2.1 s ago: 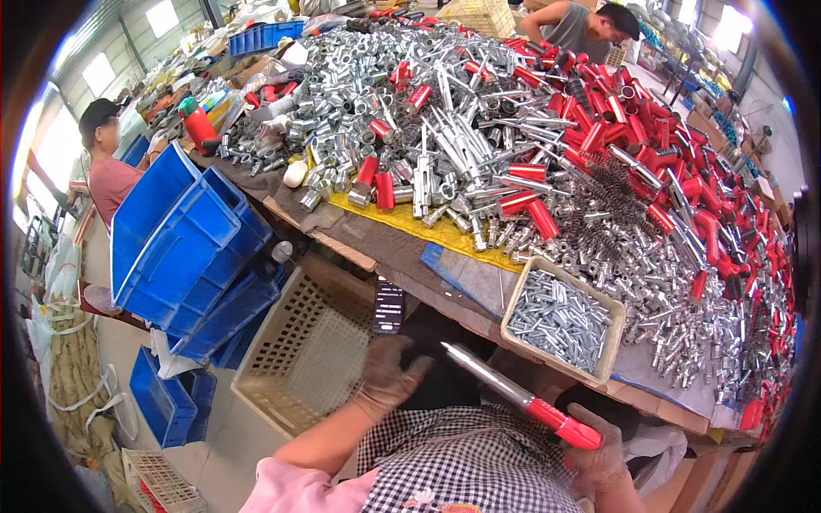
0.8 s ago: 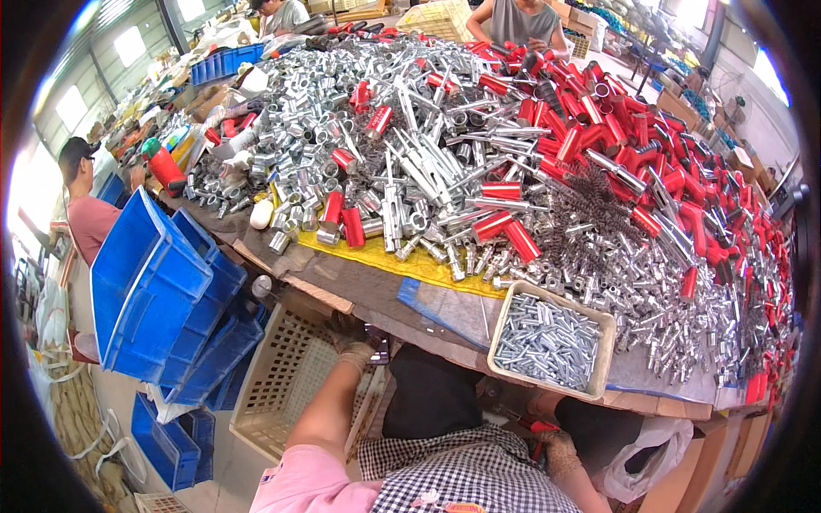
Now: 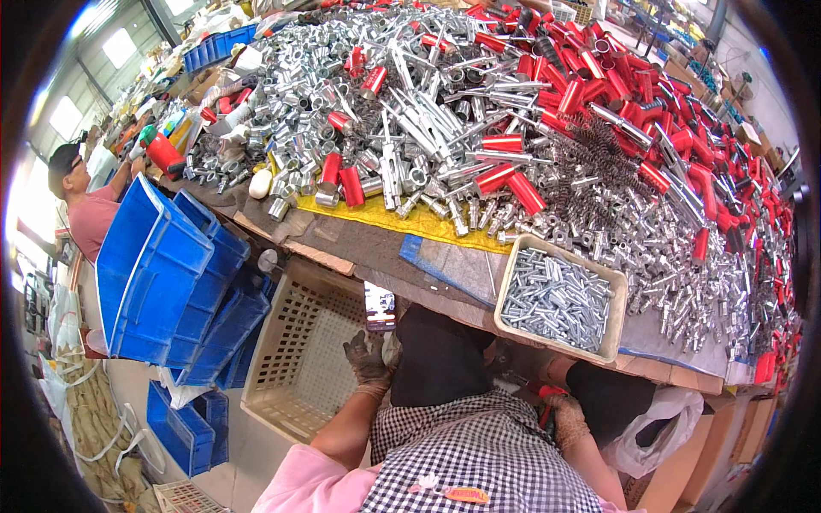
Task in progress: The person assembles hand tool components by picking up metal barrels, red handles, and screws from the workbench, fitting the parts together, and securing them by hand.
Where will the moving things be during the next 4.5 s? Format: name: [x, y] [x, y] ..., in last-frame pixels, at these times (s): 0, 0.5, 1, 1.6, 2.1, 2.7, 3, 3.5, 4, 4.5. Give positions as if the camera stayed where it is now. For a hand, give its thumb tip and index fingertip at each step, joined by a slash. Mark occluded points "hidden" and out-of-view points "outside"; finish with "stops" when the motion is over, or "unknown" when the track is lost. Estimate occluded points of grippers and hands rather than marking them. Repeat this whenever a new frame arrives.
left hand: [400, 354]/[379, 334] [402, 348]/[387, 329] [397, 340]/[379, 322] [397, 335]/[371, 312] [396, 332]/[369, 309] [394, 320]/[377, 304] [397, 326]/[374, 306] [398, 324]/[375, 304] [394, 323]/[373, 304] [479, 388]/[491, 372]

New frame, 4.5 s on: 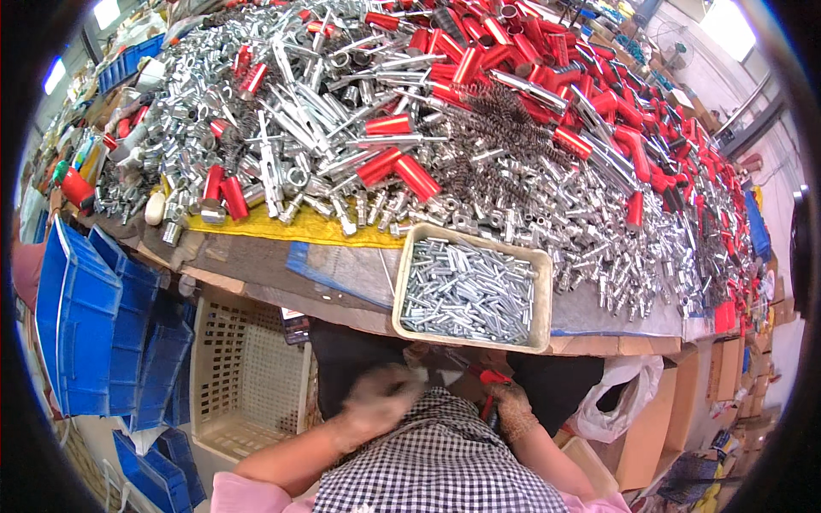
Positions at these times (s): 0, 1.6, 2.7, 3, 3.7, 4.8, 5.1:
assembled tool with red grip and silver barrel: [485, 374] hidden [468, 374] [454, 410] [276, 418] [303, 407] [303, 407]
left hand: [408, 390]/[418, 372] [454, 360]/[460, 349] [450, 360]/[476, 366] [379, 368]/[388, 377] [276, 404]/[283, 404] [329, 390]/[322, 385] [295, 392]/[287, 393]
right hand: [489, 386]/[486, 380] [458, 299]/[473, 273] [510, 410]/[497, 379] [507, 451]/[489, 421] [333, 454]/[325, 430] [396, 403]/[391, 396] [408, 412]/[402, 397]

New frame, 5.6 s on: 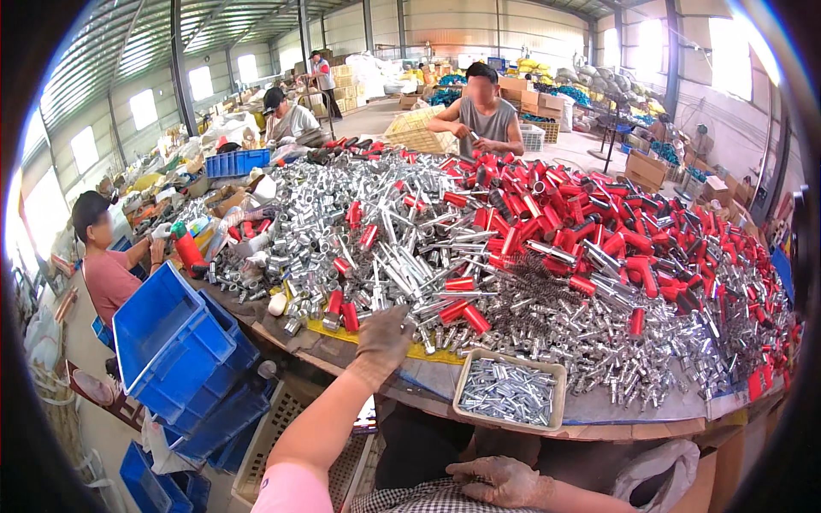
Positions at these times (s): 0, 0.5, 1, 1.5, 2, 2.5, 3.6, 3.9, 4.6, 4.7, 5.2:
slim silver inner barrel: hidden hidden [578, 389] [617, 396] [592, 407] [610, 394] [639, 402] [601, 389] [646, 365] [648, 365] [568, 409]
silver tapered rod: hidden hidden hidden hidden hidden hidden hidden [406, 340] [432, 353] stops
silver piston rod: hidden hidden hidden hidden hidden hidden hidden hidden hidden [364, 281] [459, 319]
left hand: [414, 329]/[406, 317] [423, 305]/[422, 300] [494, 311]/[491, 306] [440, 273]/[440, 257] [441, 263]/[440, 255] [394, 232]/[392, 230] [469, 363]/[456, 344] [393, 360]/[383, 345] [404, 299]/[386, 283] [394, 292]/[377, 279] [464, 344]/[459, 338]
right hand: [468, 488]/[455, 467] [510, 464]/[503, 438] [564, 395]/[557, 385] [621, 396]/[596, 396] [596, 405]/[574, 412] [608, 395]/[592, 388] [622, 402]/[617, 385] [597, 398]/[589, 394] [650, 361]/[642, 348] [656, 362]/[648, 349] [577, 428]/[581, 402]

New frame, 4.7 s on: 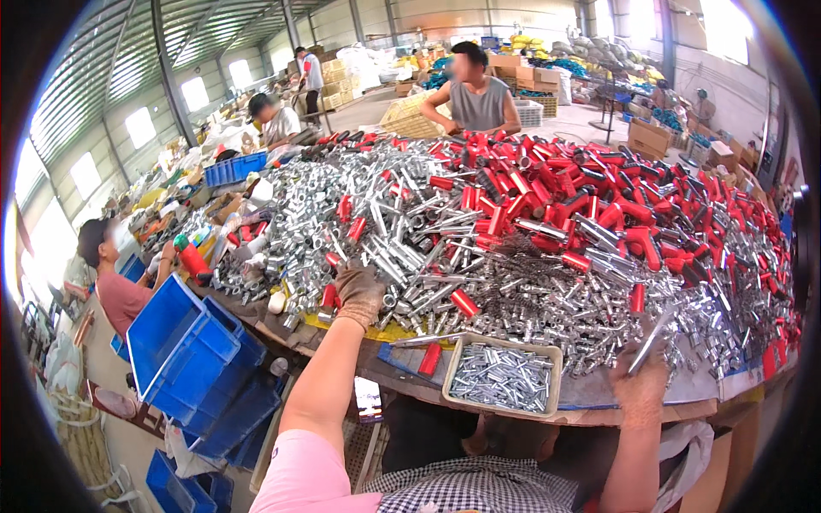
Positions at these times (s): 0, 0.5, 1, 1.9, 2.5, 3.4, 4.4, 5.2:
slim silver inner barrel: [648, 344] [559, 394] [561, 409] [616, 398] [526, 457] [569, 440] hidden hidden
wide silver outer barrel: hidden hidden hidden [545, 212] [508, 453] [548, 429] [536, 450] [528, 453]
silver piston rod: [353, 272] [439, 303] [528, 401] hidden hidden hidden hidden hidden
left hand: [383, 280]/[367, 269] [445, 329]/[441, 323] [538, 419]/[546, 397] [545, 211]/[538, 207] [495, 439]/[495, 437] [514, 379]/[533, 369] [510, 456]/[506, 442] [520, 470]/[515, 441]
right hand: [656, 340]/[647, 325] [569, 413]/[572, 386] [570, 427]/[574, 387] [618, 415]/[621, 398] [523, 473]/[529, 425] [556, 452]/[561, 426] [531, 461]/[541, 432] [529, 470]/[538, 418]

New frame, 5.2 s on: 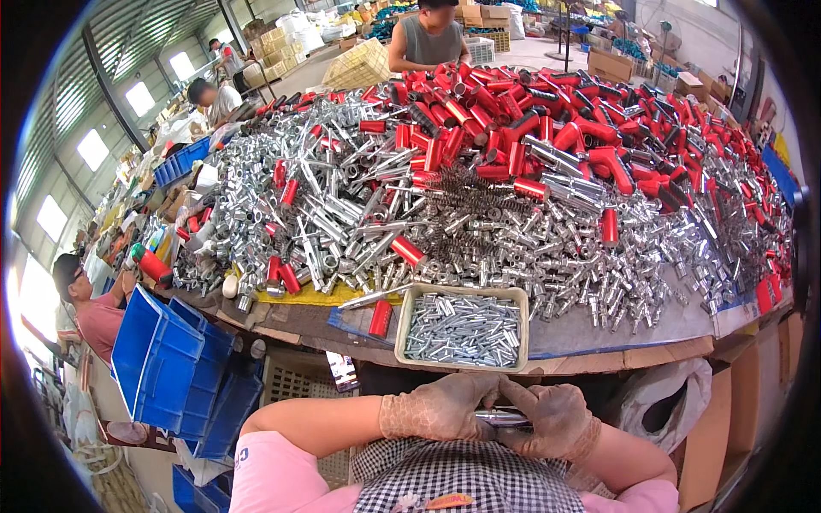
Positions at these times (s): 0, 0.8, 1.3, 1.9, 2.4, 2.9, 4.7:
wide silver outer barrel: [500, 417] [490, 381] [462, 409] [473, 371] [463, 391] [433, 381] [443, 375]
red cylindrical sleeve: [380, 318] [374, 310] [410, 372] [393, 324] [431, 351] [405, 329] [487, 354]
left hand: [493, 436]/[484, 403] [386, 324]/[363, 301] [407, 379]/[420, 344] [382, 323]/[392, 300] [407, 342]/[423, 312] [408, 359]/[429, 334] [499, 366]/[487, 348]
right hand: [503, 436]/[507, 375] [501, 422]/[504, 379] [488, 435]/[476, 403] [490, 402]/[473, 382] [465, 402]/[449, 399] [432, 389]/[425, 396] [608, 169]/[607, 169]

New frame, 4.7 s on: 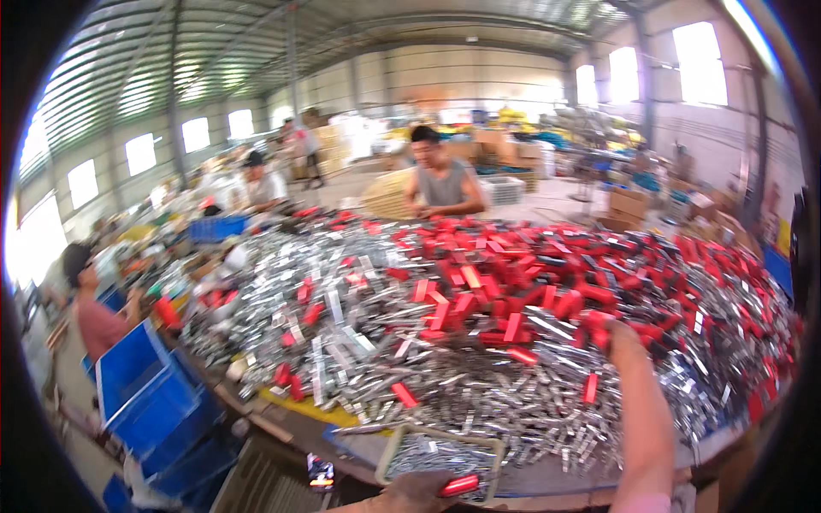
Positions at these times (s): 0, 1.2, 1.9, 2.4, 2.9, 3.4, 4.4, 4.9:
slim silver inner barrel: hidden [350, 490] [356, 457] [360, 468] [364, 479] [367, 508] [366, 492] [370, 431]
wide silver outer barrel: [417, 495] [390, 502] [401, 483] [394, 502] [399, 498] outside [400, 510] [398, 462]
red cylindrical sleeve: [459, 485] [441, 512] [447, 507] outside outside outside outside [430, 493]
red pistol-grip handle: [600, 328] outside outside outside outside outside outside outside
left hand: [468, 495]/[461, 480] outside/[424, 504] [420, 498]/[424, 486] [419, 510]/[423, 498] outside/[421, 505] outside outside [372, 437]/[397, 440]
right hand: [604, 325]/[603, 324] outside/[485, 503] outside outside/[474, 511] outside outside outside outside/[454, 494]

